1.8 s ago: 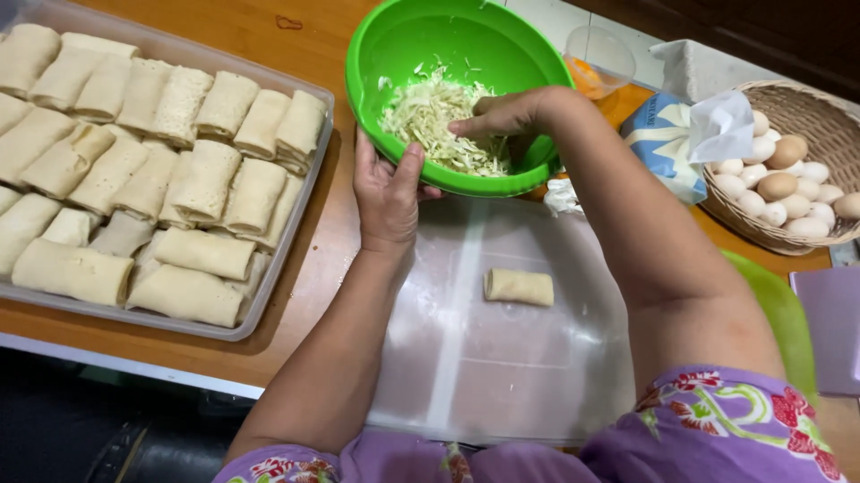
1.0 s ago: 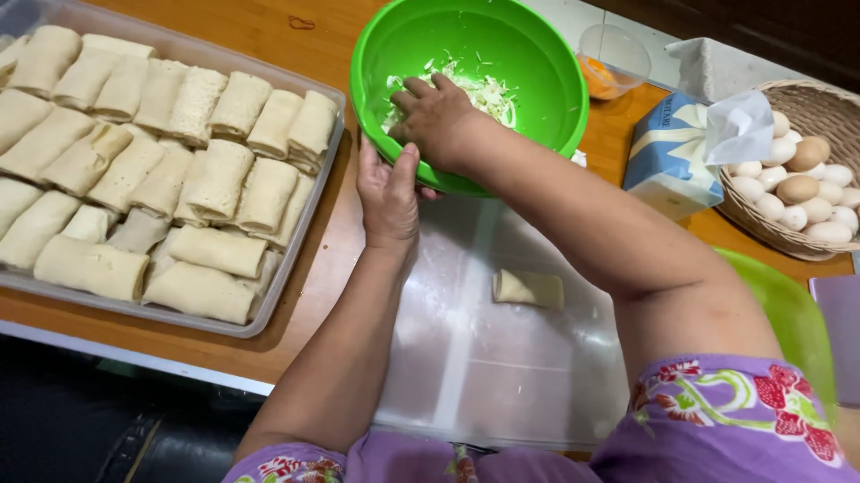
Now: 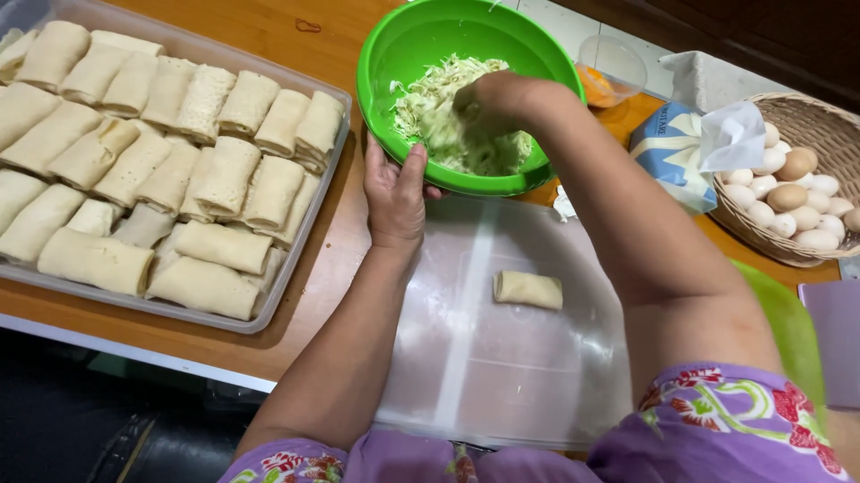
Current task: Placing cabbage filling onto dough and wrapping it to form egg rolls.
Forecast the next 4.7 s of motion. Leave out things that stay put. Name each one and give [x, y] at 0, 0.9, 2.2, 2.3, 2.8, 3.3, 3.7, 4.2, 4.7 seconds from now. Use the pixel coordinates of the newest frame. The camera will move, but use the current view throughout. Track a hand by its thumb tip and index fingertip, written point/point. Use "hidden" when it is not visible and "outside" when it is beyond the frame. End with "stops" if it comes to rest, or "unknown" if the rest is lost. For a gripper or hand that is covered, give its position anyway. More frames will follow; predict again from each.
shredded cabbage filling: [450, 114] [467, 117] [467, 127] [468, 126] [473, 123] [469, 133] [459, 125] [457, 110] [448, 112]
right hand: [471, 134]/[454, 109] [456, 67]/[465, 58] [487, 93]/[503, 106] [479, 88]/[502, 109] [460, 75]/[455, 66] [470, 106]/[476, 96] [510, 165]/[500, 160] [506, 120]/[498, 115] [492, 135]/[480, 130]

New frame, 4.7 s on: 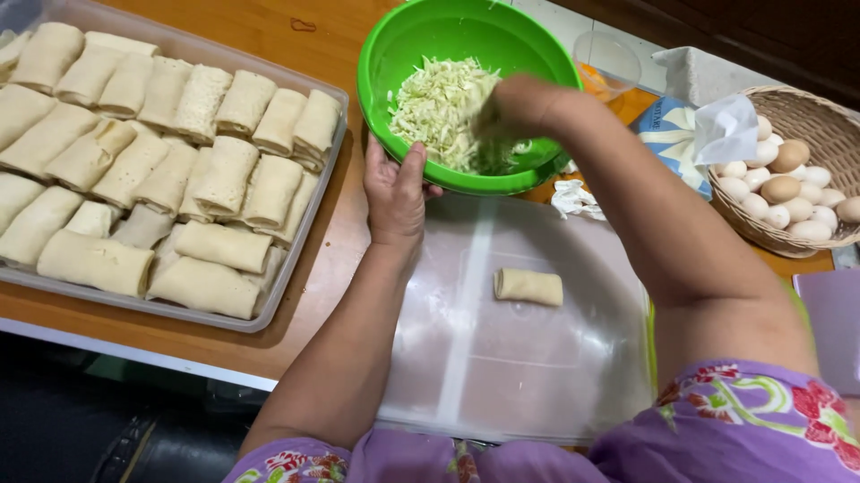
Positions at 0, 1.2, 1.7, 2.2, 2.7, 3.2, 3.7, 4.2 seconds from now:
shredded cabbage filling: [446, 113] [450, 109] [442, 108] [442, 110] [446, 113] [466, 114] stops
left hand: [420, 144]/[400, 114] [423, 145]/[396, 109] [421, 143]/[397, 108] [422, 144]/[394, 107] [419, 144]/[390, 106] [424, 142]/[396, 110] [425, 134]/[369, 103] [443, 128]/[361, 103]
right hand: [490, 135]/[478, 130] [500, 155]/[507, 126] [477, 109]/[480, 77] [481, 130]/[476, 117] [513, 131]/[506, 121] [559, 111]/[515, 103] [552, 81]/[550, 71] [564, 109]/[532, 89]

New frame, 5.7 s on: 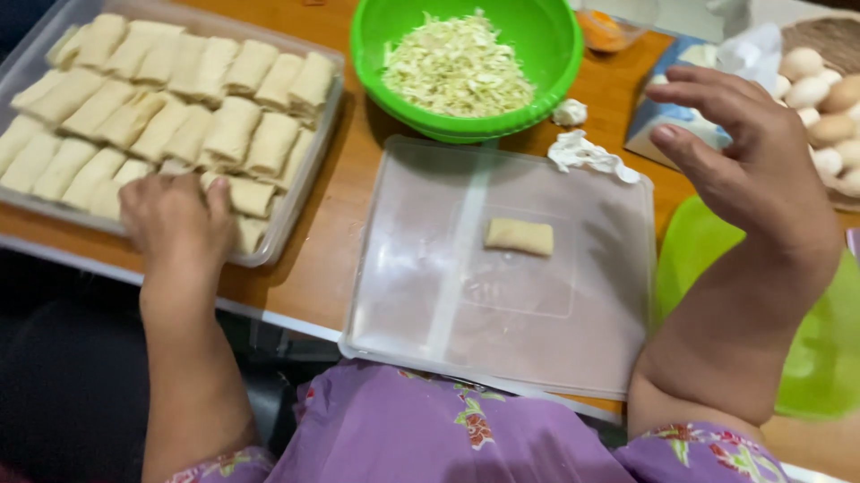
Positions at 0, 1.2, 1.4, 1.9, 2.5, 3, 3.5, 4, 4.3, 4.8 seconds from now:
pale wrapped egg roll: [519, 237] [519, 237] [512, 235] [510, 240] [520, 243] [525, 237] [520, 214] [520, 208] [518, 220] [514, 226]
pale wrapped egg roll: [239, 195] [511, 284] [508, 287] [497, 291] stops
left hand: [222, 187]/[201, 192] [505, 286]/[509, 252] [508, 288]/[504, 259] [491, 238]/[493, 202] [504, 256]/[511, 225] [502, 252]/[516, 219] [507, 211]/[514, 201] [500, 220]/[515, 198] [504, 220]/[516, 200] [506, 233]/[514, 207]
right hand: [661, 135]/[664, 90] [532, 261]/[532, 200] [517, 265]/[514, 205] [517, 260]/[510, 203] [532, 264]/[529, 205] [536, 246]/[539, 203] [539, 224]/[541, 212] [533, 224]/[533, 197] [537, 219]/[534, 194] [530, 227]/[526, 205]

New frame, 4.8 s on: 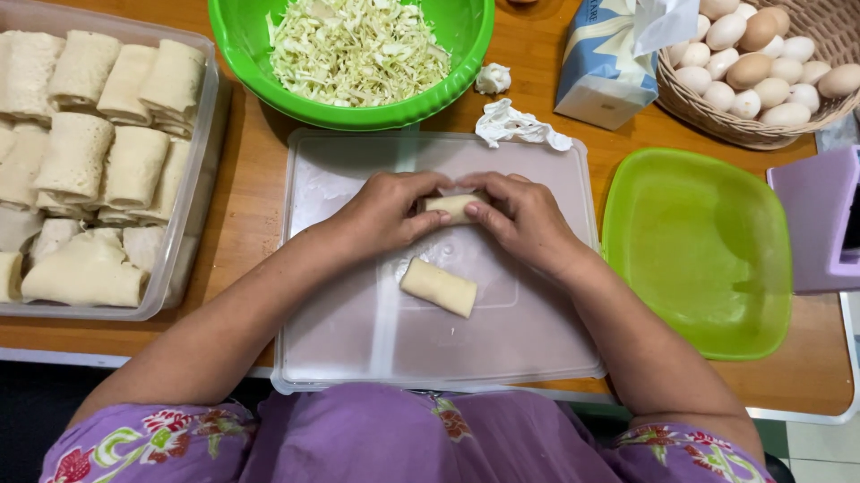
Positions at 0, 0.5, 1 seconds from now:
pale wrapped egg roll: [454, 208] [462, 206] [270, 131]
left hand: [445, 219]/[450, 188] [450, 223]/[457, 191] [240, 165]/[238, 125]
right hand: [470, 209]/[463, 184] [478, 199]/[479, 155] [485, 194]/[482, 163]

